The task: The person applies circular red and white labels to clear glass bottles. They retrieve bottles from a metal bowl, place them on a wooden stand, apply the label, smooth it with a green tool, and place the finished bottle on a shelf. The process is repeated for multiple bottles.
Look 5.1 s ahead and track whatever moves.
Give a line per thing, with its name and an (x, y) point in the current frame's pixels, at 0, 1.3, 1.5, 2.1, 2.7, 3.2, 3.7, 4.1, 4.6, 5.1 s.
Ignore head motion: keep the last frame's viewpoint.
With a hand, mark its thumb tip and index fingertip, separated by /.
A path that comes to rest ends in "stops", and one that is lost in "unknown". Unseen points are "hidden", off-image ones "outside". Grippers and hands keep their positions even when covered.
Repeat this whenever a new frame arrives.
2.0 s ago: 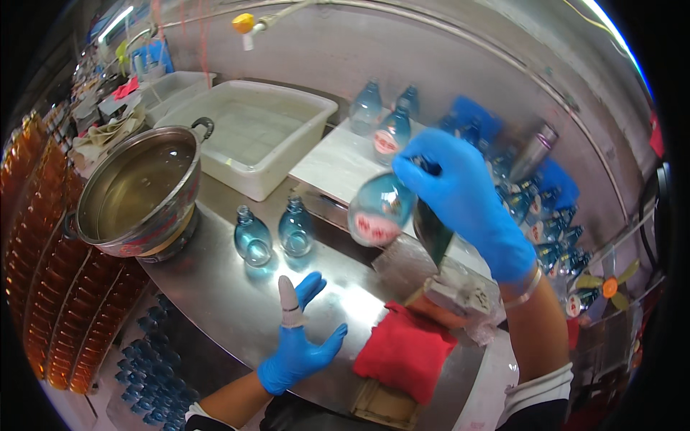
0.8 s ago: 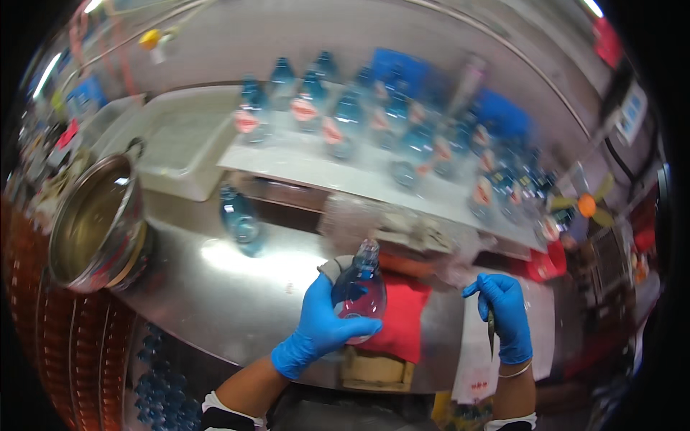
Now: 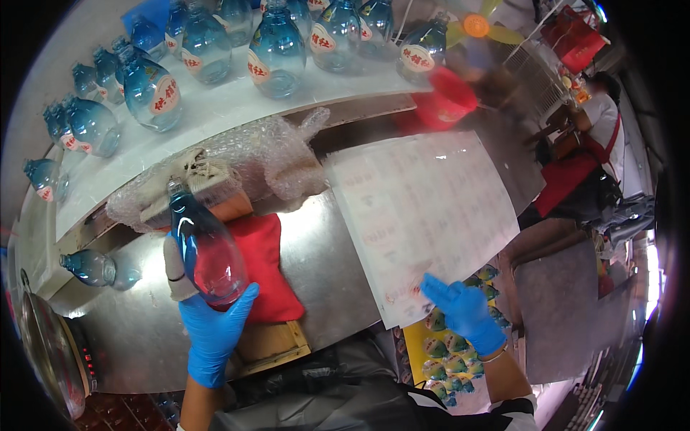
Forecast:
green scraper: hidden hidden hidden hidden hidden hidden (281, 296) (264, 280) (287, 331) (283, 332)
red and white label: (424, 289) hidden hidden hidden (351, 231) (308, 273) (239, 274) (229, 269) (230, 273) (226, 269)
left hand: (245, 292)/(178, 244) (249, 288)/(185, 240) (256, 282)/(189, 239) (248, 282)/(192, 235) (246, 297)/(180, 255) (254, 295)/(184, 239) (236, 321)/(181, 237) (233, 296)/(187, 234) (180, 223)/(206, 213) (185, 229)/(202, 217)
right hand: (451, 301)/(427, 282) (466, 66)/(458, 66) (421, 51)/(417, 51) (474, 83)/(468, 77) (371, 227)/(330, 222) (317, 278)/(299, 267) (209, 256)/(214, 247) (204, 235)/(194, 221) (235, 290)/(263, 274) (234, 297)/(265, 279)

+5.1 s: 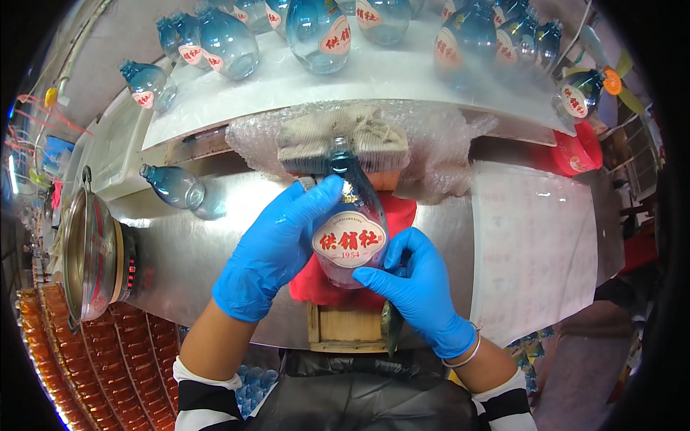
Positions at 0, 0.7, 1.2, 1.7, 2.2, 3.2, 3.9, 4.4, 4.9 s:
green scraper: (390, 325) (411, 301) (406, 310) (412, 306) (425, 295) (365, 289) (404, 290) (429, 283) (384, 297)
red and white label: (349, 239) (354, 226) (356, 222) (357, 221) (355, 219) (359, 224) (351, 230) (356, 239) (355, 244)
left hand: (334, 184)/(349, 177) (332, 232)/(332, 186) (335, 192)/(360, 187) (337, 259)/(325, 192) (338, 260)/(322, 190) (361, 277)/(303, 187) (349, 286)/(317, 194) (310, 229)/(329, 191) (358, 173)/(372, 186)
right hand: (356, 273)/(390, 265) (395, 239)/(395, 250) (374, 255)/(392, 249) (380, 249)/(392, 251) (420, 220)/(408, 237) (374, 316)/(353, 306) (415, 300)/(396, 306) (439, 287)/(426, 293) (399, 309)/(368, 322)

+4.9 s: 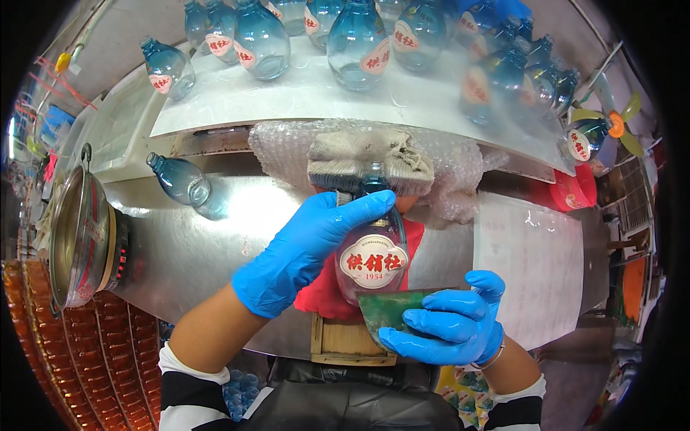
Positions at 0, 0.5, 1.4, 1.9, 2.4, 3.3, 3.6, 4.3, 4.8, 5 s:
blue glass bottle: (372, 244) (372, 246) (381, 245) (376, 245) (371, 243) (373, 242) (373, 241) (388, 238) (375, 241) (371, 241)
green scraper: (397, 314) (392, 312) (447, 288) (417, 309) (420, 308) (416, 312) (418, 312) (352, 311) (426, 280) (437, 291)
red and white label: (373, 262) (373, 263) (385, 262) (379, 264) (371, 261) (375, 261) (374, 260) (395, 253) (378, 256) (375, 254)
left hand: (386, 195)/(393, 208) (382, 198)/(391, 208) (347, 245)/(353, 213) (352, 245)/(350, 207) (344, 239)/(347, 204) (345, 245)/(348, 212) (338, 240)/(344, 201) (395, 304)/(350, 238) (388, 303)/(363, 223) (382, 301)/(362, 236)
right hand: (408, 325)/(383, 337) (382, 320)/(380, 301) (444, 222)/(447, 237) (391, 255)/(412, 256) (395, 259)/(408, 258) (396, 250)/(404, 257) (399, 247)/(404, 256) (391, 316)/(360, 305) (431, 269)/(445, 269) (440, 277)/(450, 282)

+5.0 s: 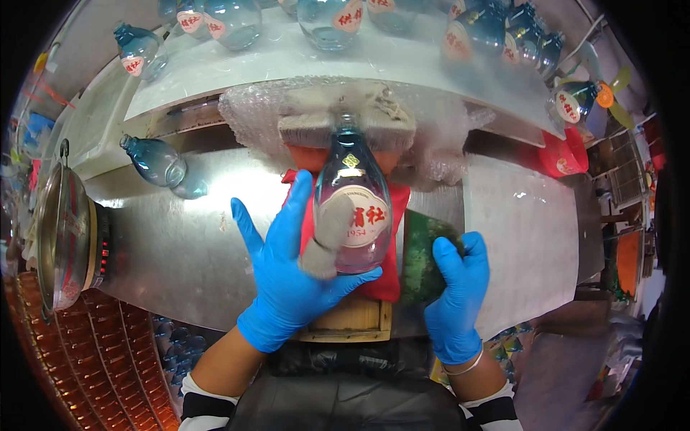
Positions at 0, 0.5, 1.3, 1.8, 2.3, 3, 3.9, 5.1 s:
green scraper: (428, 256) (424, 265) (445, 236) (383, 227) (413, 256) (420, 174) (426, 231) hidden
red and white label: (357, 217) (349, 215) (363, 208) (361, 207) (361, 211) (356, 219) (342, 219) hidden
left hand: (369, 269)/(340, 196) (355, 267)/(336, 203) (357, 264)/(328, 203) (353, 271)/(325, 224) (355, 261)/(324, 193) (359, 265)/(335, 173) (361, 264)/(336, 190) (234, 362)/(185, 355)
right hand: (431, 240)/(441, 245) (432, 249)/(443, 254) (436, 246)/(453, 228) (397, 267)/(382, 250) (423, 279)/(411, 283) (422, 179)/(436, 146) (451, 211)/(439, 201) unknown

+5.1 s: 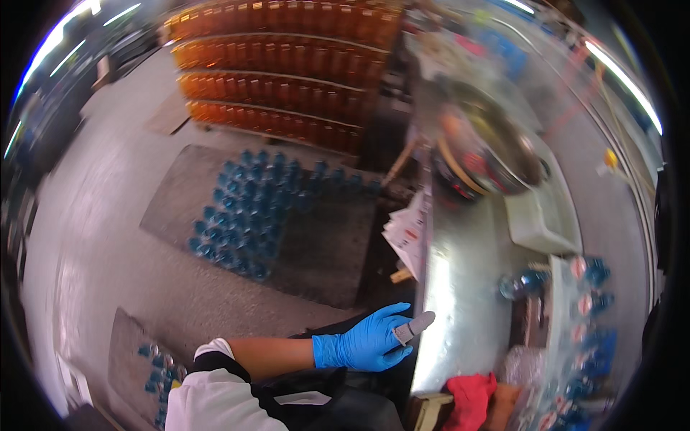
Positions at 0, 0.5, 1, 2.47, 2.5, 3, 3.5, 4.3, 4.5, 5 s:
pair of blue glass bottles: (250, 268) (250, 268) (250, 268) (247, 287) (248, 286) (311, 95) (475, 111) (487, 133) (495, 101) hidden
pair of blue glass bottles: hidden (261, 253) (261, 253) (270, 256) (271, 252) (450, 49) (511, 147) (518, 152) (516, 134) hidden
left hand: (407, 348)/(430, 312) (272, 290)/(273, 281) (266, 278)/(264, 269) (250, 277)/(244, 269) (250, 276)/(245, 268) (289, 60)/(295, 50) (508, 86)/(496, 82) (516, 108)/(506, 97) (506, 55)/(491, 47) (264, 198)/(262, 193)

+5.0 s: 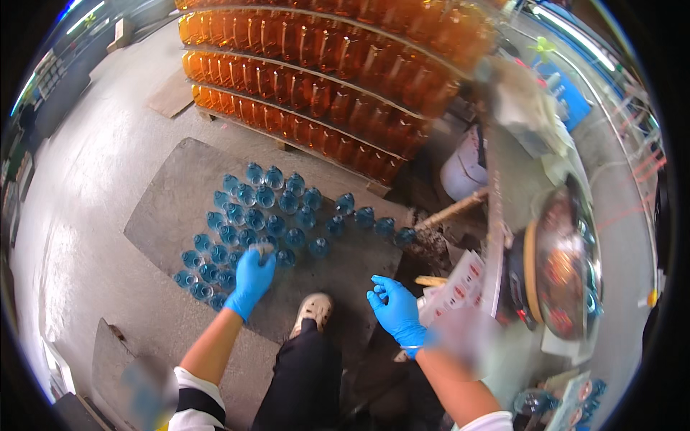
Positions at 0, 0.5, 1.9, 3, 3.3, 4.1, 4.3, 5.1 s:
pair of blue glass bottles: (267, 248) (267, 248) (570, 141) (551, 227) (569, 248) hidden hidden hidden
pair of blue glass bottles: (291, 248) (291, 248) (631, 265) (570, 260) (587, 276) hidden hidden hidden
pair of blue glass bottles: (395, 232) (395, 232) (395, 232) (395, 232) (395, 232) (395, 232) (395, 232) (378, 234)
left hand: (274, 255)/(271, 247) (297, 243)/(283, 229) unknown
right hand: (368, 296)/(373, 280) (315, 235)/(314, 229) unknown

